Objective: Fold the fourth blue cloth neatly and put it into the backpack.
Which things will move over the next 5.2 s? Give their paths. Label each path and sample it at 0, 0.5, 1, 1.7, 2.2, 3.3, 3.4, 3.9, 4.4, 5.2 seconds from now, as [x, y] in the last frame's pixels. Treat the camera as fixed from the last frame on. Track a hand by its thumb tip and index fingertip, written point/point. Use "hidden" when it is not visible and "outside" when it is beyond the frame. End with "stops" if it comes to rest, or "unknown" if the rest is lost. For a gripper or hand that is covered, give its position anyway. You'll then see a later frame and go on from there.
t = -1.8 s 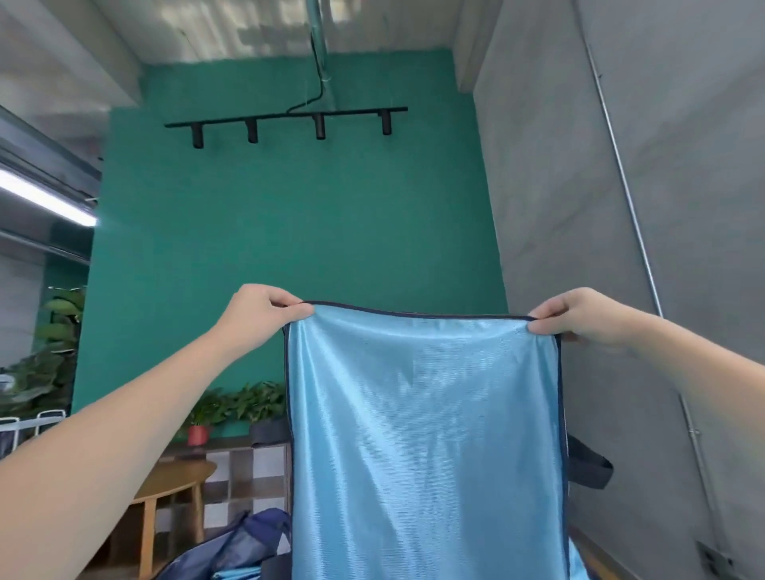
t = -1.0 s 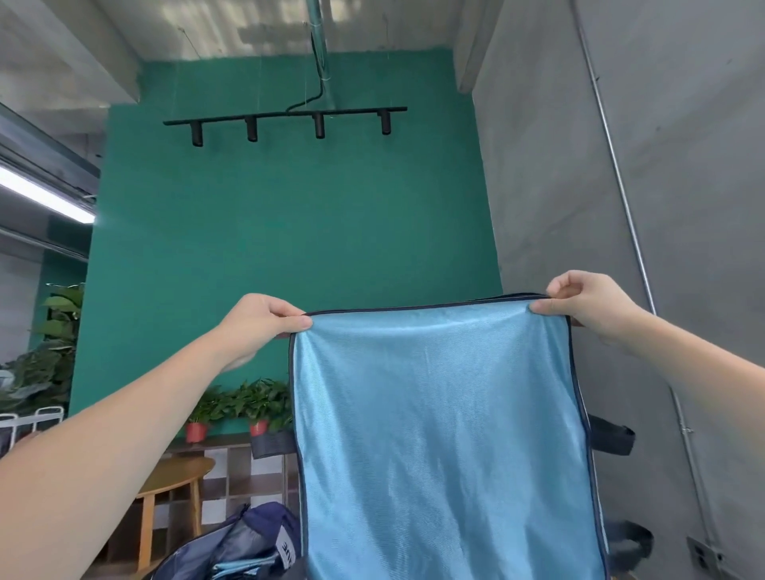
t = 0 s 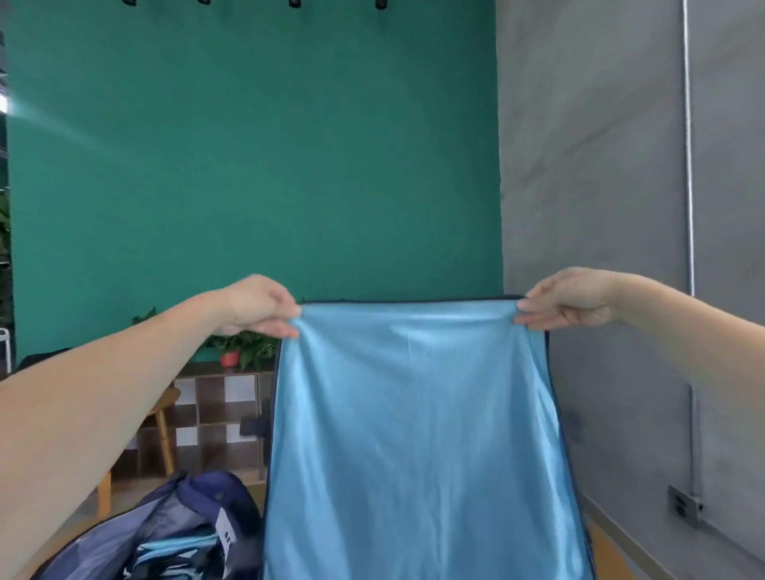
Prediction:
light blue vest with black trim: [418, 454] [389, 333] [412, 503] outside outside outside outside outside outside outside
left hand: [297, 315]/[293, 315] [281, 255]/[282, 254] [277, 416]/[275, 419] outside/[314, 565] [457, 543]/[455, 535] [456, 512]/[456, 521] [455, 510]/[456, 521] [458, 508]/[457, 506] [457, 509]/[454, 506] [456, 522]/[450, 508]
right hand: [521, 312]/[525, 304] [493, 259]/[502, 257] [549, 420]/[555, 417] [510, 575]/outside [471, 541]/[482, 528] [480, 499]/[491, 518] [484, 496]/[498, 515] [489, 507]/[482, 502] [486, 511]/[481, 504] [481, 513]/[484, 505]

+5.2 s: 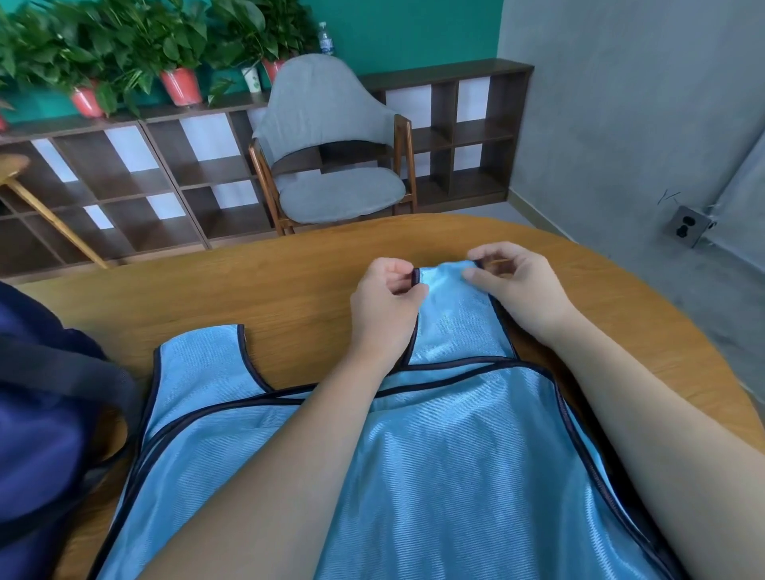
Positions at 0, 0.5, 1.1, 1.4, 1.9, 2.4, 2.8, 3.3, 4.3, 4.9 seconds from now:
light blue vest with black trim: [424, 472] [419, 480] [387, 500] [378, 507] [424, 525] [450, 548] [445, 537] [448, 542] [428, 491] [438, 484]
left hand: [423, 286]/[413, 269] [401, 280]/[390, 259] [243, 349]/[220, 315] [240, 429]/[225, 359] [234, 467]/[227, 396] [230, 441]/[237, 420] [246, 444]/[244, 413] [242, 427]/[228, 434] [207, 373]/[228, 350] [207, 344]/[212, 342]
right hand: [465, 270]/[470, 257] [454, 288]/[460, 283] [430, 327]/[440, 303] [418, 398]/[433, 358] [526, 434]/[533, 385] [583, 425]/[577, 410] [578, 419]/[573, 407] [576, 419]/[581, 417] [551, 346]/[552, 331] [580, 315]/[572, 304]

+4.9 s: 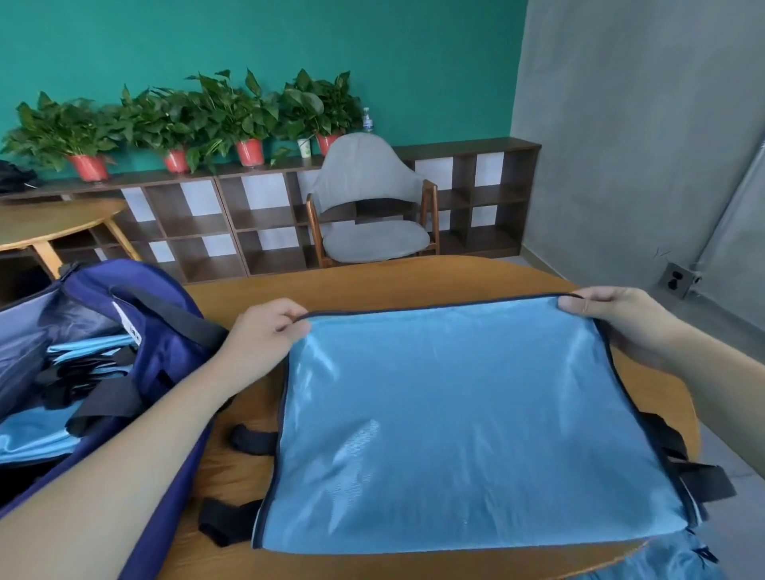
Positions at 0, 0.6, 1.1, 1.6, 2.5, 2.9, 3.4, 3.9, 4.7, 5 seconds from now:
light blue vest with black trim: [460, 425] [449, 422] [448, 408] [440, 399] [445, 382] [442, 368] [447, 380] [460, 394] [463, 408] [476, 435]
left hand: [308, 323]/[311, 322] [314, 326]/[316, 335] [310, 325]/[311, 332] [395, 390]/[378, 358] [396, 358]/[364, 334] [397, 350]/[388, 324] [383, 500]/[382, 487] [378, 502]/[381, 483] [372, 519]/[373, 484] [370, 560]/[365, 508]
right hand: [555, 312]/[554, 312] [540, 319]/[547, 319] [527, 307]/[539, 314] [465, 375]/[470, 349] [491, 399]/[497, 357] [468, 382]/[496, 357] [542, 453]/[537, 418] [570, 498]/[553, 444] [579, 523]/[559, 463] outside/[578, 501]

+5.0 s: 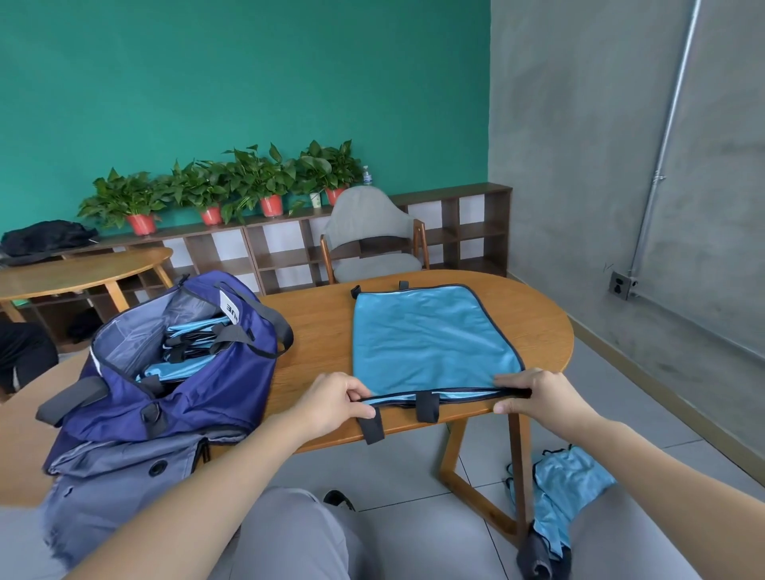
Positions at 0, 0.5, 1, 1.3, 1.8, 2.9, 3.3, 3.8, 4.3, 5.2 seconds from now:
light blue vest with black trim: [430, 344] [432, 351] [438, 373] [438, 382] [439, 380] [425, 382] [450, 382] [443, 382] [422, 372] [419, 360]
left hand: [374, 412]/[371, 392] [371, 410]/[363, 408] [360, 324]/[361, 328] [368, 342]/[366, 345] [360, 335]/[362, 325] [384, 347]/[383, 337] [379, 329]/[379, 309] [405, 353]/[393, 334] [377, 327]/[375, 310] [410, 348]/[403, 331]
right hand: [495, 413]/[492, 381] [509, 396]/[511, 400] [484, 319]/[490, 324] [470, 332]/[478, 339] [476, 331]/[484, 335] [409, 363]/[407, 338] [409, 349]/[429, 331] [419, 334]/[418, 320] [439, 324]/[432, 317] [431, 347]/[431, 341]

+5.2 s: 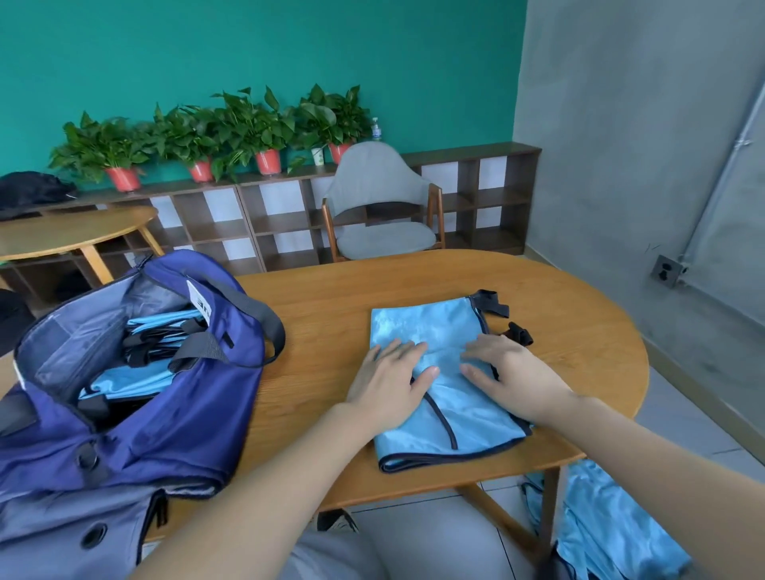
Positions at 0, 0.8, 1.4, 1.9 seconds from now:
light blue vest with black trim: [445, 380] [451, 388] [465, 409] [472, 458]
left hand: [435, 367]/[425, 338] [447, 497]/[431, 437] [411, 394]/[404, 394] [400, 398]/[389, 415]
right hand: [463, 367]/[460, 354] [515, 482]/[504, 426] [522, 406]/[527, 413] [498, 403]/[521, 415]

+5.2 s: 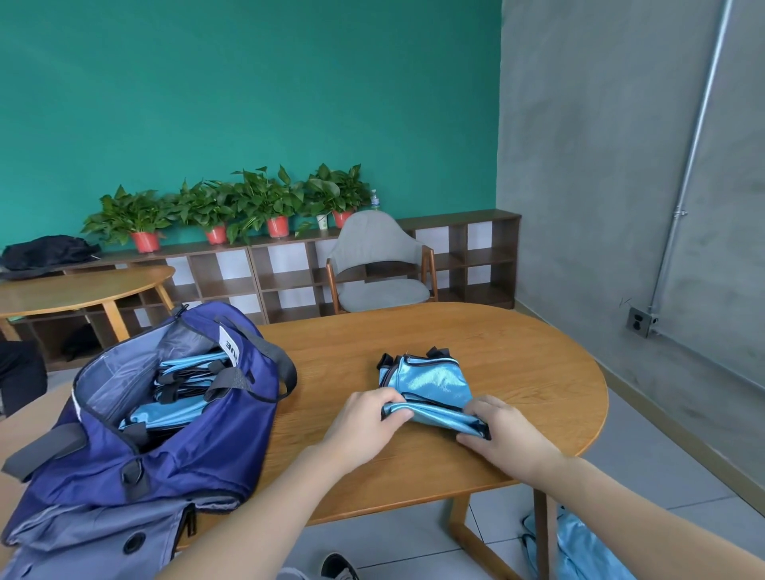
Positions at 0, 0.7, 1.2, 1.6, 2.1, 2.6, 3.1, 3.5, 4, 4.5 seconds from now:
light blue vest with black trim: [430, 392] [438, 406] [438, 413] [433, 404] [432, 406] [432, 403] [408, 393] [307, 371] [150, 351] [183, 394]
left hand: [411, 409]/[406, 413] [401, 381]/[398, 370] [413, 395]/[430, 401] [429, 401]/[419, 418] [425, 395]/[434, 382] [418, 396]/[426, 390] [380, 387]/[396, 370] [286, 367]/[296, 348] [132, 355]/[130, 344] [169, 409]/[168, 392]
right hand: [455, 436]/[460, 420] [457, 376]/[463, 389] [451, 384]/[466, 385] [452, 391]/[465, 388] [442, 407]/[455, 399] [452, 395]/[458, 387] [444, 404]/[460, 388] [335, 383]/[338, 361] [184, 353]/[183, 332] [195, 395]/[199, 380]

